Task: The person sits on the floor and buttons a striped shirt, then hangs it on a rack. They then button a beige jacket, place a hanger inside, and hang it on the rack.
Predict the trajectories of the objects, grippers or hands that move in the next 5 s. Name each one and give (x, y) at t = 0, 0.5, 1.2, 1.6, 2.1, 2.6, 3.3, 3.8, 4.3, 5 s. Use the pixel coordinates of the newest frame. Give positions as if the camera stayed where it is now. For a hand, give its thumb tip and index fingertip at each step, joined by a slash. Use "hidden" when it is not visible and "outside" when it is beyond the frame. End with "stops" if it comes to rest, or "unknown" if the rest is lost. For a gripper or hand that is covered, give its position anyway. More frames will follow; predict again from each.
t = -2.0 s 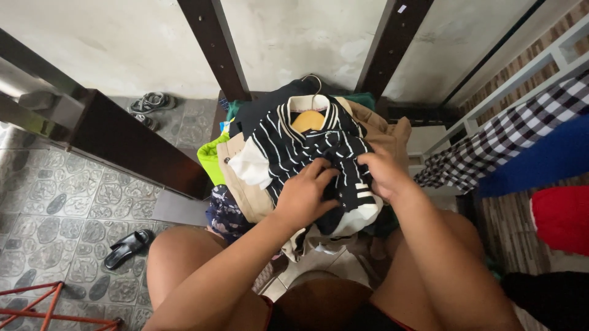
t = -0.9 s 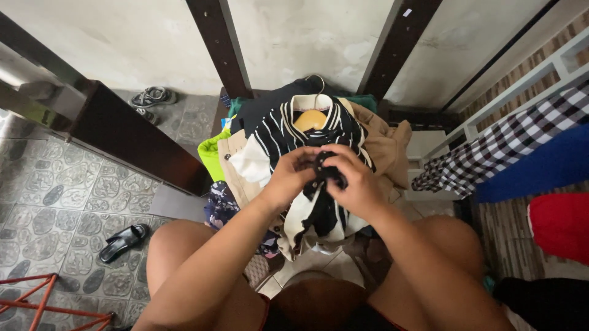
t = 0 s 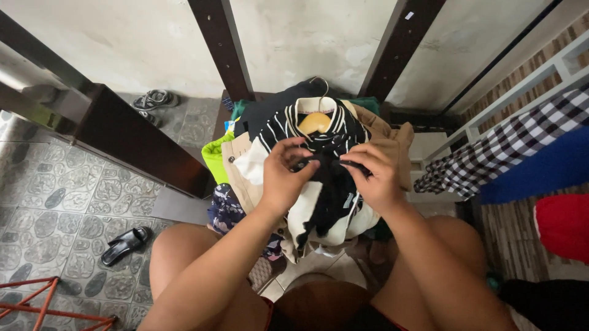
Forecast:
black-and-white striped shirt: (322, 170) (325, 172) (327, 172) (329, 172) (323, 172) (330, 174) (318, 181) (319, 182) (331, 185) (330, 189)
wooden hanger: (315, 121) (315, 121) (315, 121) (315, 121) (315, 121) (315, 121) (315, 121) (321, 122) (335, 117) (326, 114)
left hand: (319, 165)/(303, 141) (329, 170)/(325, 152) (330, 171)/(333, 158) (321, 166)/(320, 158) (320, 164)/(321, 159) (330, 173)/(333, 169) (320, 172)/(313, 169) (279, 154)/(276, 133) (296, 160)/(280, 126) (296, 148)/(276, 137)
right hand: (343, 160)/(339, 161) (342, 162)/(336, 166) (342, 166)/(340, 164) (341, 160)/(346, 160) (334, 168)/(330, 175) (343, 168)/(340, 166) (331, 172)/(335, 162) (346, 163)/(355, 144) (367, 153)/(377, 152) (364, 143)/(379, 149)

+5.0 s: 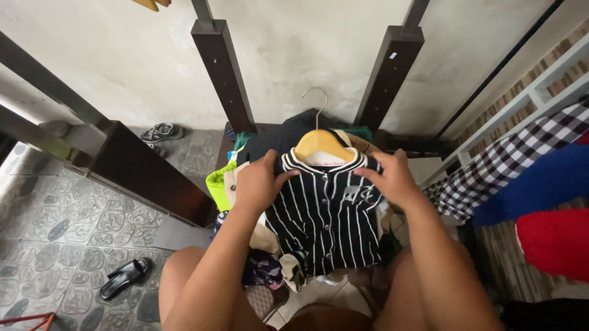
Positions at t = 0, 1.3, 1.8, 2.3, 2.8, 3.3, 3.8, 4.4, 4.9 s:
black-and-white striped shirt: (325, 210) (539, 18) outside outside (371, 55) stops
wooden hanger: (321, 143) outside outside outside hidden hidden hidden hidden hidden
dark navy garment: (287, 134) hidden hidden hidden (326, 145) (297, 155) (293, 154) (309, 149) (362, 143)
beige buttoned jacket: (262, 234) (262, 234) (262, 234) (262, 234) (262, 234) (262, 234) (262, 234) (262, 234) (295, 228)
left hand: (294, 175)/(276, 165) (452, 5)/outside outside outside (300, 146)/(286, 129) (269, 182)/(258, 154) (289, 186)/(298, 142) (306, 185)/(260, 156) (308, 182)/(275, 155)
right hand: (357, 169)/(371, 174) outside outside outside (377, 93)/(378, 78) (319, 196)/(322, 159) (336, 178)/(335, 192) (363, 169)/(371, 147) (397, 168)/(397, 154)

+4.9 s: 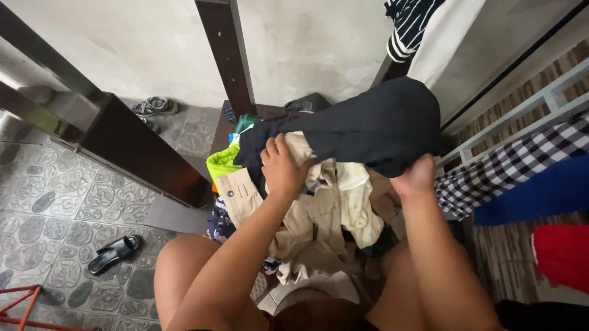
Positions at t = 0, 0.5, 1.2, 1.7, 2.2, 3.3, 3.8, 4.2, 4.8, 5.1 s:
dark navy garment: (373, 127) (356, 134) (360, 139) (352, 143) (278, 109) stops
beige buttoned jacket: (299, 211) (302, 168) (310, 187) (306, 166) (285, 161) (302, 172) (305, 182) (323, 133) (325, 150) (316, 168)
left hand: (313, 165)/(280, 136) (294, 113)/(258, 95) (318, 192)/(304, 142) (276, 139)/(274, 121) (258, 135)/(239, 120) (299, 129)/(300, 144) (307, 189)/(304, 180) (264, 90)/(263, 73) (257, 153)/(256, 123) (281, 164)/(253, 143)
right hand: (403, 154)/(404, 139) (366, 159)/(371, 143) (376, 144)/(394, 141) (348, 175)/(356, 141) (319, 217)/(323, 165) (330, 218)/(358, 195) (351, 195)/(358, 197) (372, 169)/(399, 150) (390, 130)/(404, 122) (376, 160)/(395, 152)

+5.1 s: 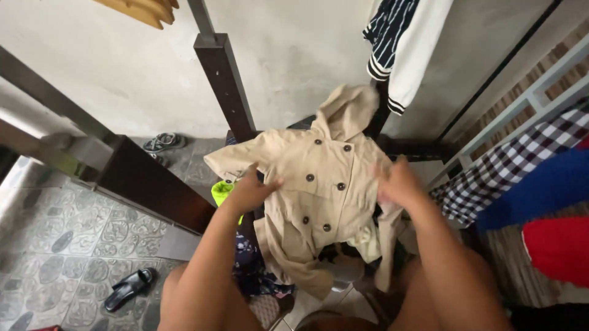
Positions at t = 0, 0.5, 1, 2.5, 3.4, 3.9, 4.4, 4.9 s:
beige buttoned jacket: (318, 188) (322, 187) (320, 203) (320, 210) stops
left hand: (283, 185)/(257, 167) (285, 168)/(283, 180) (273, 191)/(259, 194) (324, 175)/(320, 157) (330, 167)/(328, 169) (329, 166)/(327, 167) (322, 161)/(322, 162) (323, 161)/(321, 163)
right hand: (375, 179)/(393, 170) (376, 172)/(373, 176) (393, 169)/(389, 189) (339, 166)/(340, 155) (332, 171)/(335, 171) (331, 166)/(334, 169) (325, 166)/(329, 165) (326, 165)/(328, 166)

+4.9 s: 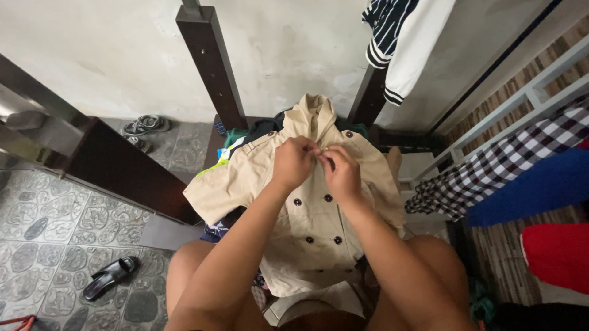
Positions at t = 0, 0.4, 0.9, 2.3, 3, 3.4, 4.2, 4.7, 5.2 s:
left hand: (316, 151)/(314, 154) (310, 140)/(306, 141) (336, 192)/(327, 149) (323, 165)/(324, 162) (319, 163)/(321, 160) (318, 162)/(322, 159) (311, 152)/(309, 122) (319, 181)/(316, 173) (319, 171)/(316, 171)
right hand: (319, 155)/(322, 156) (319, 181)/(330, 181) (330, 162)/(338, 176) (328, 177)/(339, 164) (326, 181)/(330, 171) (322, 173)/(331, 168) (327, 183)/(330, 189) (329, 176)/(339, 170) (325, 189)/(321, 183)

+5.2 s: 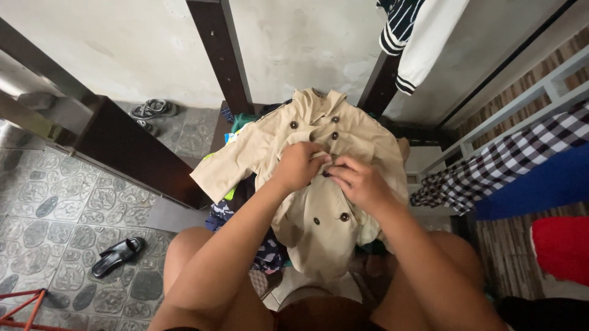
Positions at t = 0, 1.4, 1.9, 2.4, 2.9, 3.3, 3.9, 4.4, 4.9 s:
left hand: (327, 159)/(324, 159) (344, 183)/(339, 160) (331, 165)/(324, 163) (326, 170)/(324, 172) (325, 169)/(322, 171) (323, 193)/(304, 198) (301, 153)/(297, 145) (254, 122)/(249, 111) (265, 149)/(258, 146)
right hand: (333, 177)/(329, 171) (339, 183)/(337, 179) (341, 185)/(338, 179) (336, 180)/(329, 179) (332, 178)/(327, 179) (329, 199)/(330, 184) (324, 159)/(330, 157) (429, 124)/(434, 124) (385, 150)/(391, 140)

